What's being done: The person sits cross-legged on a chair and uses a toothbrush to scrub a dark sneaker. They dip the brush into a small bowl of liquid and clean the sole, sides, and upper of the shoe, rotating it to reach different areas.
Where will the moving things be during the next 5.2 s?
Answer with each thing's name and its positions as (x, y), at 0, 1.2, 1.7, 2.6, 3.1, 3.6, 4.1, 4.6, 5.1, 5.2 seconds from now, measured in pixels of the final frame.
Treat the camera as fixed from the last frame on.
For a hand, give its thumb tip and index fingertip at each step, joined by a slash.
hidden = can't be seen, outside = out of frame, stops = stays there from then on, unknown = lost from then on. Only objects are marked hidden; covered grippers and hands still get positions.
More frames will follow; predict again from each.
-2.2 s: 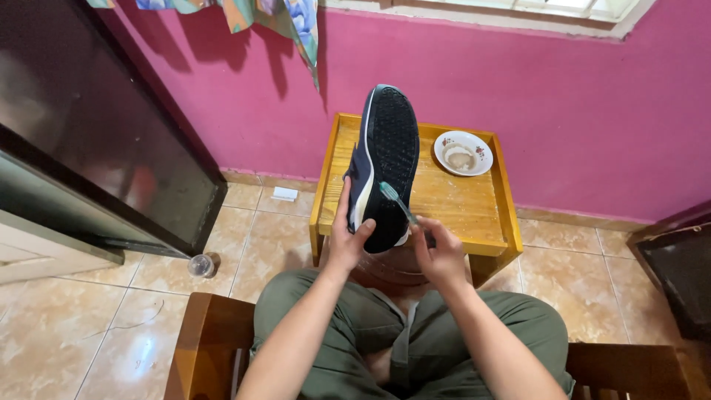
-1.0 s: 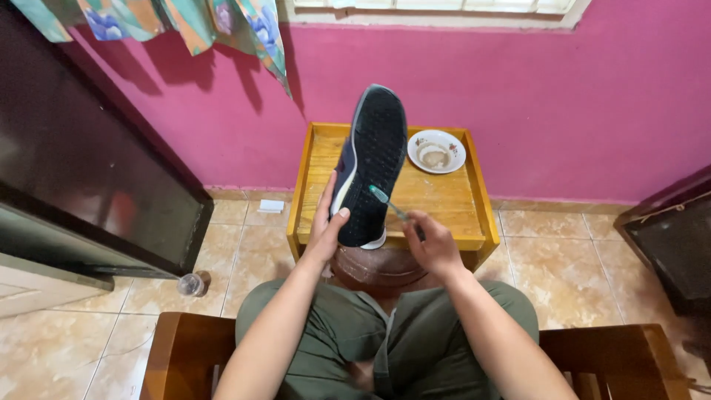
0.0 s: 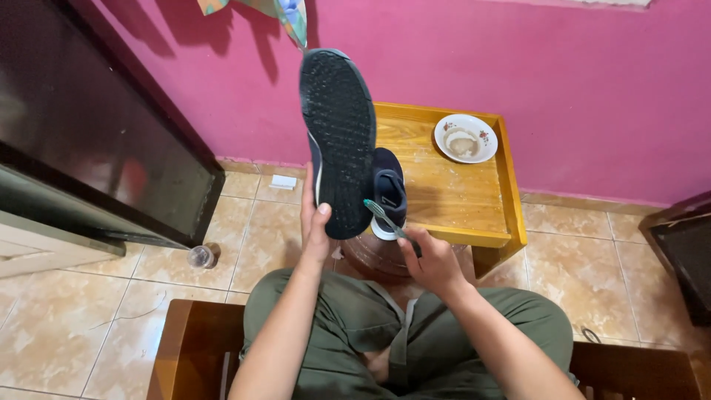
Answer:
navy sneaker with white midsole: (339, 142) (349, 140) (364, 146) (361, 149) (351, 146) (382, 165) (388, 182) (394, 225) (488, 288) (495, 310)
green toothbrush: (392, 226) (379, 231) (390, 213) (402, 204) (442, 176) (399, 208) (423, 198) (427, 267) (532, 310) (489, 367)
left hand: (331, 205)/(311, 163) (335, 195)/(314, 156) (358, 221)/(325, 162) (364, 228)/(321, 169) (347, 218)/(314, 166) (353, 228)/(338, 173) (357, 245)/(344, 188) (360, 293)/(344, 226) (432, 387)/(410, 282) outside/(418, 300)
right hand: (400, 243)/(402, 234) (386, 249)/(388, 241) (402, 229)/(400, 221) (419, 210)/(418, 205) (454, 189)/(454, 183) (432, 202)/(427, 206) (439, 208)/(437, 209) (456, 269)/(460, 263) (540, 334)/(544, 335) (524, 368)/(521, 361)

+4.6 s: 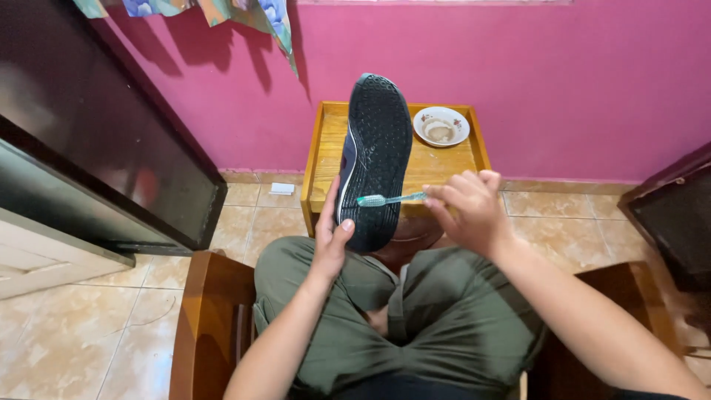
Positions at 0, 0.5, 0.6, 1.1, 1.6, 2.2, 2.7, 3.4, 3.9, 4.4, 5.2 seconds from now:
navy sneaker with white midsole: (374, 162) (442, 177) (449, 194) (412, 263) (414, 271) (414, 276) (417, 271) (402, 273) (407, 266) (380, 238) (392, 250)
green toothbrush: (405, 198) (490, 217) (460, 267) (476, 224) (457, 259) (494, 215) (436, 280) (420, 321) (443, 269) (422, 318) (458, 227)
left hand: (351, 217)/(335, 171) (408, 259)/(386, 188) (413, 273)/(394, 202) (369, 342)/(363, 266) (377, 335)/(372, 264) (376, 336)/(375, 266) (380, 330)/(376, 265) (405, 359)/(376, 267) (404, 346)/(372, 263) (395, 342)/(341, 260) (388, 358)/(346, 264)
right hand: (428, 196)/(431, 192) (498, 236)/(501, 235) (488, 263)/(485, 257) (492, 243)/(493, 239) (476, 267)/(473, 259) (501, 236)/(500, 229) (458, 284)/(456, 278) (447, 308)/(441, 304) (459, 285)/(454, 282) (444, 311)/(436, 304) (471, 250)/(461, 247)

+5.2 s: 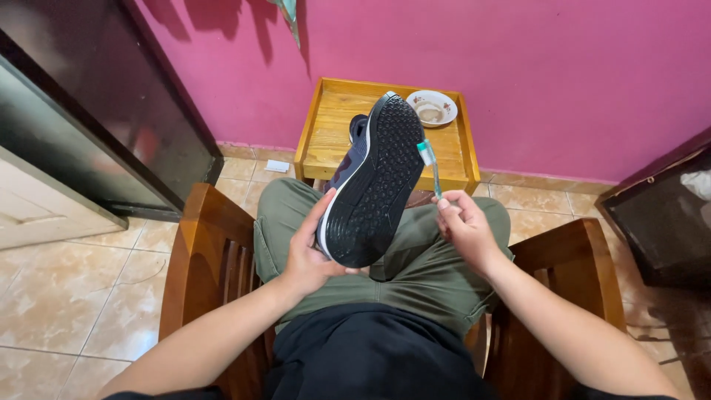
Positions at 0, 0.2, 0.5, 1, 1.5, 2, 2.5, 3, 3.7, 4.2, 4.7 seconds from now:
navy sneaker with white midsole: (372, 180) (398, 206) (410, 215) (396, 213) (376, 203) (370, 197) (366, 199) (365, 181) (373, 193) (367, 190) (366, 194)
green toothbrush: (435, 180) (476, 165) (513, 173) (503, 175) (468, 187) (401, 227) (427, 191) (404, 241) (477, 172) (460, 174) (477, 160)
left hand: (361, 274)/(331, 192) (359, 295)/(350, 201) (348, 283)/(358, 209) (368, 290)/(343, 195) (343, 254)/(331, 215) (352, 249)/(335, 197) (343, 250)/(344, 215) (341, 238)/(351, 241) (356, 249)/(355, 259) (353, 237)/(356, 246) (356, 239)/(356, 247)
right hand: (445, 201)/(437, 199) (476, 185)/(457, 191) (492, 182)/(467, 207) (479, 189)/(457, 200) (479, 194)/(457, 193) (413, 236)/(414, 237) (431, 216)/(430, 216) (411, 242)/(414, 240) (480, 190)/(478, 187) (470, 190)/(469, 186) (490, 176)/(489, 173)

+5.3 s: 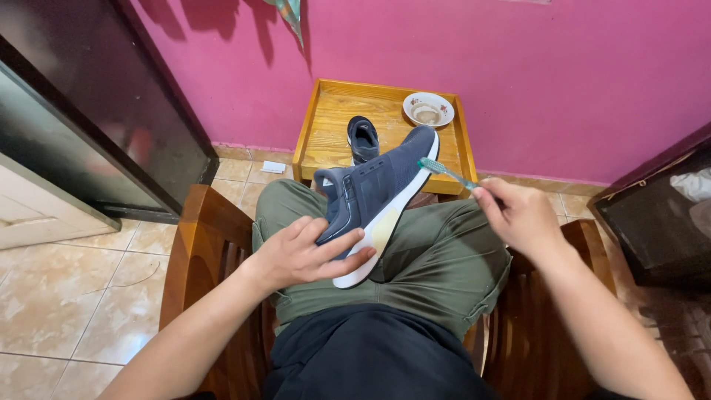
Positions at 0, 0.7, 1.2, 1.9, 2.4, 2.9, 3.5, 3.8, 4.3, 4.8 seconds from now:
navy sneaker with white midsole: (373, 200) (373, 194) (374, 198) (369, 197) (361, 192) (366, 205) (360, 208) (348, 203) (347, 211) (353, 215)
green toothbrush: (459, 179) (424, 213) (410, 241) (402, 249) (413, 232) (399, 250) (414, 234) (418, 215) (406, 252) (414, 243)
left hand: (363, 245)/(366, 252) (356, 255)/(365, 264) (350, 256)/(358, 265) (348, 252)/(354, 261) (341, 246)/(346, 254) (349, 250)/(354, 258) (351, 245)/(353, 254) (348, 236)/(348, 239) (345, 232)/(357, 224) (353, 242)/(363, 236)
right hand: (474, 200)/(473, 196) (441, 226)/(440, 226) (432, 243)/(433, 244) (426, 248)/(428, 249) (427, 242)/(435, 248) (419, 251)/(423, 251) (426, 240)/(430, 240) (433, 228)/(434, 226) (423, 249)/(426, 244) (428, 241)/(427, 239)

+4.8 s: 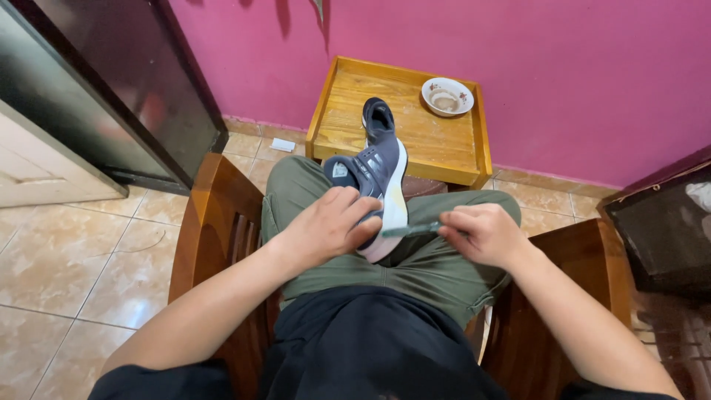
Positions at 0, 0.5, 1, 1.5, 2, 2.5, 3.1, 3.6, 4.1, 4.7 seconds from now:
navy sneaker with white midsole: (371, 193) (376, 194) (372, 194) (379, 192) (375, 194) (388, 186) (430, 185) (423, 170) (427, 152) (454, 178)
green toothbrush: (428, 228) (431, 208) (414, 246) (421, 240) (435, 204) (437, 206) (488, 177) (480, 200) (504, 180) (517, 183)
left hand: (369, 220)/(380, 215) (374, 227)/(373, 228) (371, 221)/(375, 226) (367, 245)/(371, 230) (369, 261)/(358, 224) (394, 245)/(371, 201) (430, 236)/(420, 147) (427, 233)/(424, 157) (420, 171)/(442, 172) (421, 231)/(407, 227)
right hand: (442, 226)/(441, 224) (446, 221)/(445, 218) (437, 242)/(436, 238) (437, 233)/(434, 230) (441, 217)/(440, 220) (447, 215)/(440, 227) (504, 200)/(500, 187) (505, 215)/(498, 194) (528, 197)/(515, 186) (541, 193)/(530, 184)

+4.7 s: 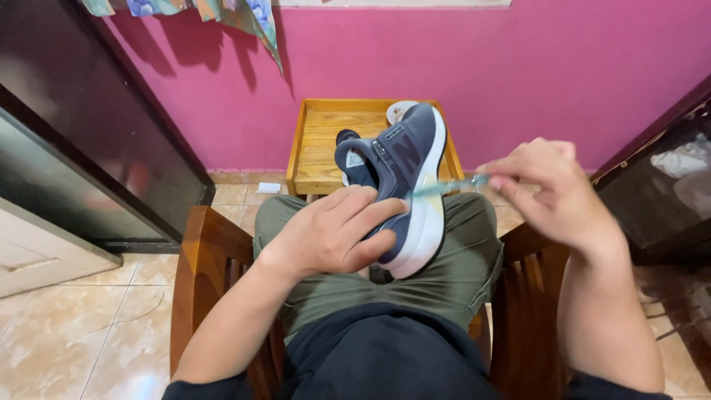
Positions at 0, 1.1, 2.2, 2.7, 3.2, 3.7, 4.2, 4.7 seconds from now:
navy sneaker with white midsole: (400, 187) (402, 184) (418, 185) (381, 194) (382, 216) stops
green toothbrush: (464, 183) (483, 175) (517, 146) (458, 188) (459, 182) (457, 189) (448, 222) (466, 173)
left hand: (379, 237)/(371, 237) (374, 254)/(377, 252) (375, 259)/(371, 265) (402, 251)/(385, 182) (401, 259)/(385, 180) (399, 259)/(386, 186) (401, 251)/(377, 181) (406, 255)/(375, 180)
right hand: (486, 187)/(476, 182) (502, 179)/(493, 169) (542, 148)/(538, 136) (486, 187)/(473, 180) (478, 184)/(468, 178) (471, 186)/(463, 181) (468, 201)/(463, 195) (482, 175)/(475, 170)

